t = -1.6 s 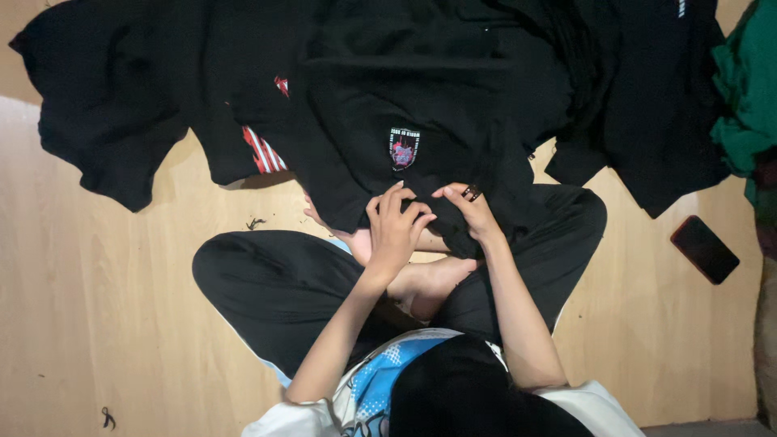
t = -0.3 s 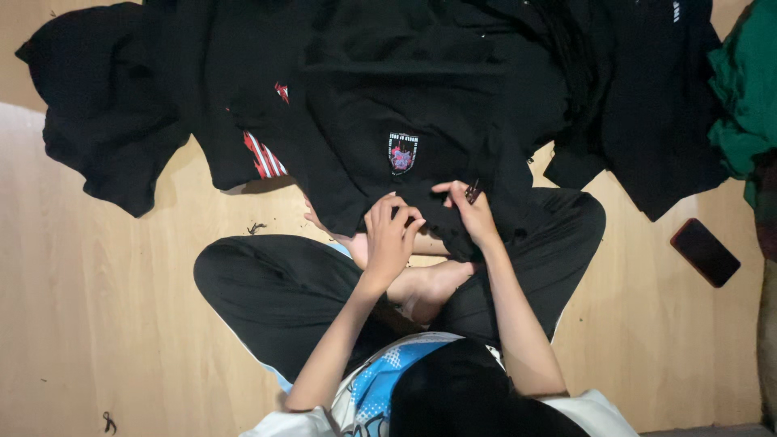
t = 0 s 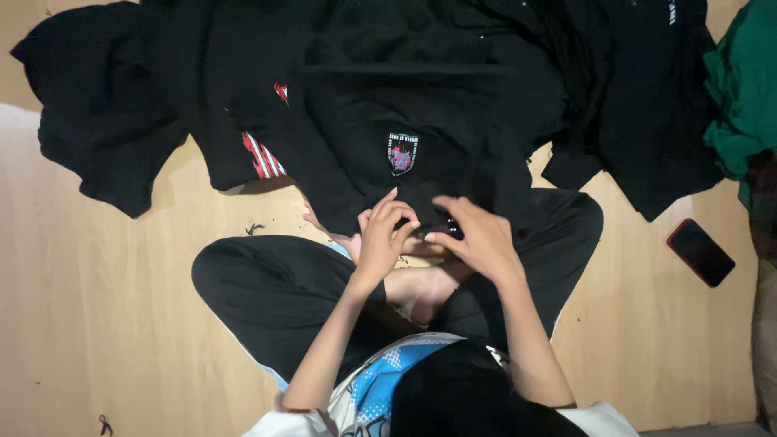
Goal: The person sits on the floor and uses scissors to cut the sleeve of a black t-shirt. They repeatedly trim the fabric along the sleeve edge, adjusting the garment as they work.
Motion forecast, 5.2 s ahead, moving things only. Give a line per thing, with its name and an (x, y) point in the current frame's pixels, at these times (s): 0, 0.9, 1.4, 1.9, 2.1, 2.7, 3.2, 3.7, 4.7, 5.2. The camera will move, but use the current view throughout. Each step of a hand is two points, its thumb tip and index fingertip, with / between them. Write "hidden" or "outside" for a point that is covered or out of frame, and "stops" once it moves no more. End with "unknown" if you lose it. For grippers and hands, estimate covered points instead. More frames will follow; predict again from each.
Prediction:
black thread-snip scissors: (447, 226) (433, 229) (435, 227) (431, 230) (432, 229) (446, 220) (424, 271) (427, 275) (448, 246) (441, 237)
left hand: (423, 230)/(417, 231) (420, 231)/(415, 232) (417, 231)/(413, 230) (416, 229)/(412, 229) (415, 229)/(411, 229) (393, 217)/(394, 215) (401, 241)/(405, 236) (401, 240)/(376, 243) (380, 234)/(378, 218) (405, 247)/(383, 223)
right hand: (430, 238)/(435, 207) (434, 242)/(433, 236) (438, 243)/(438, 234) (430, 243)/(430, 235) (433, 241)/(433, 233) (438, 235)/(441, 216) (438, 249)/(429, 257) (436, 262)/(426, 259) (420, 241)/(420, 233) (424, 231)/(425, 232)

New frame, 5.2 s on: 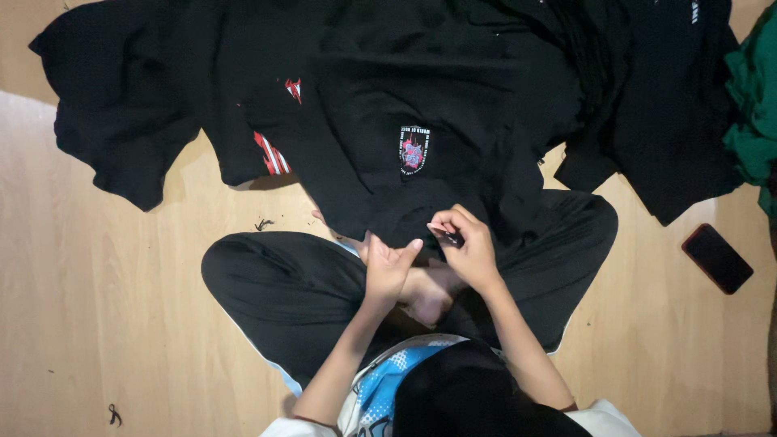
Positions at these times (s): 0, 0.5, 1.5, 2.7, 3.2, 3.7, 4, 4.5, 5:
black thread-snip scissors: (450, 238) (455, 233) (457, 228) (449, 242) (468, 234) (464, 238) (454, 237) (451, 234) (461, 247)
left hand: (413, 247)/(391, 222) (414, 245)/(390, 227) (412, 248)/(397, 229) (413, 243)/(392, 220) (411, 244)/(392, 222) (392, 246)/(393, 236) (400, 250)/(406, 242) (404, 249)/(412, 247) (389, 245)/(404, 258)
right hand: (434, 232)/(434, 233) (429, 238)/(430, 236) (432, 233)/(434, 237) (433, 251)/(429, 229) (445, 241)/(448, 215) (437, 236)/(435, 233) (427, 238)/(427, 232) (419, 241)/(420, 237) (462, 226)/(447, 213)

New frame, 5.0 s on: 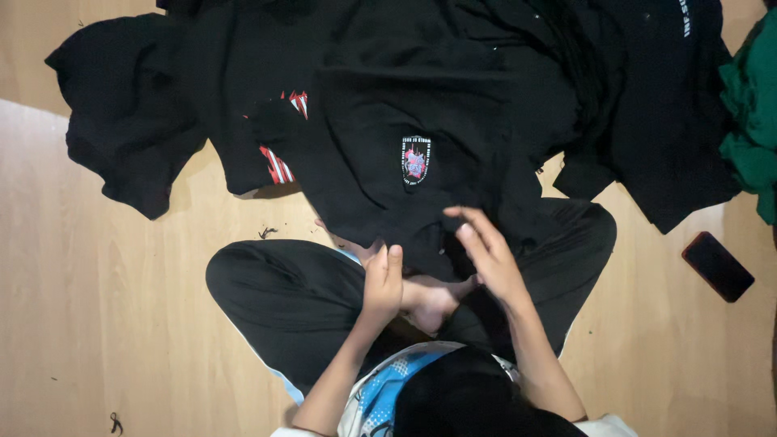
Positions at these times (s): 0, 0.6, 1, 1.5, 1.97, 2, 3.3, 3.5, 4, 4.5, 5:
black thread-snip scissors: (463, 254) (456, 259) (460, 261) (461, 262) (461, 261) (461, 261) (459, 250) (475, 237) (442, 257) (442, 267) (433, 275)
left hand: (391, 252)/(406, 266) (401, 258)/(414, 267) (406, 260)/(413, 271) (405, 258)/(416, 267) (408, 258)/(416, 267) (408, 258)/(415, 270) (421, 264)/(400, 288) (413, 259)/(397, 286) (418, 255)/(396, 251) (424, 254)/(410, 233) (382, 231)/(386, 246)
right hand: (463, 234)/(448, 221) (434, 265)/(429, 250) (438, 264)/(432, 251) (435, 261)/(428, 248) (436, 260)/(429, 249) (438, 259)/(429, 249) (433, 250)/(433, 246) (459, 237)/(453, 252) (428, 266)/(434, 260) (432, 271)/(434, 265) (438, 272)/(429, 259)

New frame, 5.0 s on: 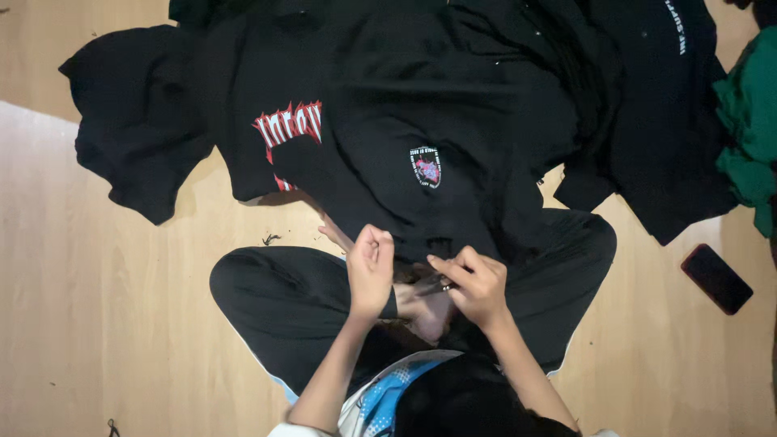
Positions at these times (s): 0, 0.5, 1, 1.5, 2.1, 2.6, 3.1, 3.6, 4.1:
black thread-snip scissors: (435, 284) (489, 247) (489, 244) (477, 289) (492, 284) (468, 281) stops
left hand: (385, 240)/(388, 254) (422, 259)/(420, 275) (407, 261)/(401, 281) (384, 269)/(392, 273) (428, 286)/(398, 248) (429, 290)/(402, 247) stops
right hand: (439, 281)/(431, 268) (470, 246)/(468, 229) (454, 249)/(448, 242) (436, 296)/(439, 279) (462, 273)/(451, 282) (453, 280)/(450, 254) (454, 280)/(456, 261) stops

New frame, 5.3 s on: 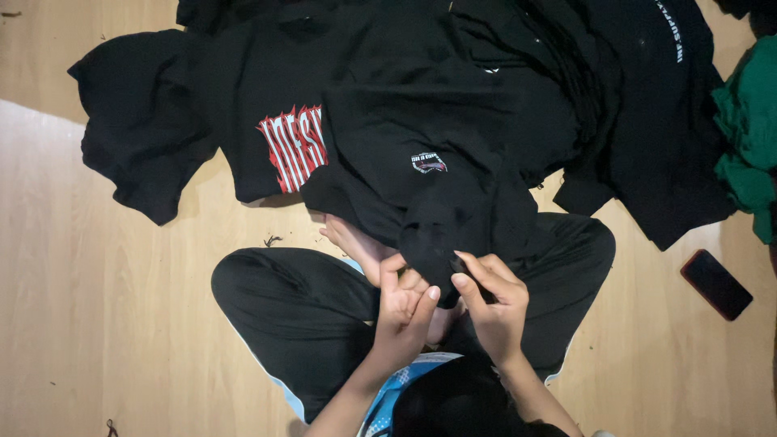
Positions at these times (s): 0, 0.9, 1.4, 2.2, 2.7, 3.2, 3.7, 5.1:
black t-shirt with shield logo: (427, 165) (428, 166) (429, 167) (429, 166) (428, 164) (429, 164) (430, 160) (443, 180)
black thread-snip scissors: (470, 276) (473, 281) (479, 278) (486, 284) (470, 287) (493, 266) (536, 247) hidden
left hand: (438, 297)/(418, 263) (433, 294)/(405, 261) (401, 268)/(400, 251) (396, 275)/(405, 269) (408, 271)/(400, 276) (458, 300)/(464, 293) (356, 236)/(331, 205) (444, 277)/(433, 235)
right hand: (457, 281)/(458, 261) (441, 286)/(452, 276) (450, 278)/(450, 273) (457, 276)/(454, 274) (449, 283)/(450, 291) (467, 272)/(478, 270) (524, 245)/(514, 243) (493, 252)/(487, 257)

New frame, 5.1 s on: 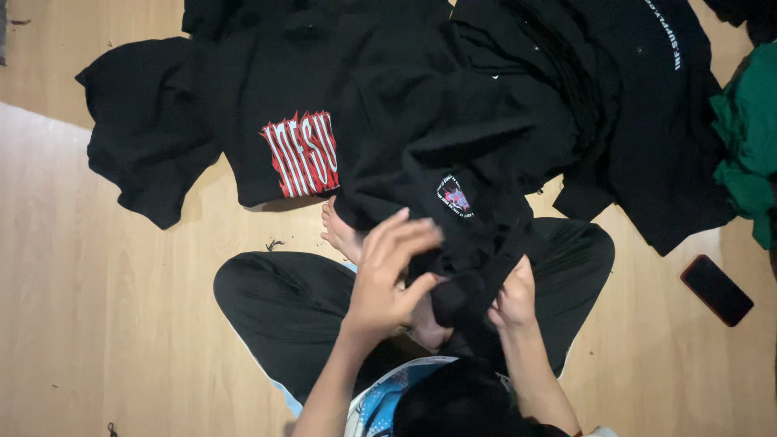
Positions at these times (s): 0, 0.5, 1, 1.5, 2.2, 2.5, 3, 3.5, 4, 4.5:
black thread-snip scissors: hidden (544, 252) (490, 272) (480, 273) (494, 212) (482, 225) (491, 224) (496, 223) (483, 227) (497, 264)
left hand: (444, 280)/(433, 239) (409, 264)/(429, 260) (444, 270)/(463, 257) (450, 263)/(446, 254) (454, 253)/(434, 224) (456, 251)/(457, 216) (429, 246)/(452, 222) (395, 236)/(402, 244) (442, 267)/(439, 264) (445, 263)/(451, 265)
right hand: (493, 256)/(487, 261) (500, 246)/(526, 236) (455, 285)/(462, 266) (440, 288)/(453, 284) (471, 223)/(469, 207) (453, 234)/(465, 205) (468, 241)/(462, 213) (474, 230)/(472, 244) (454, 233)/(445, 238) (445, 269)/(457, 254)

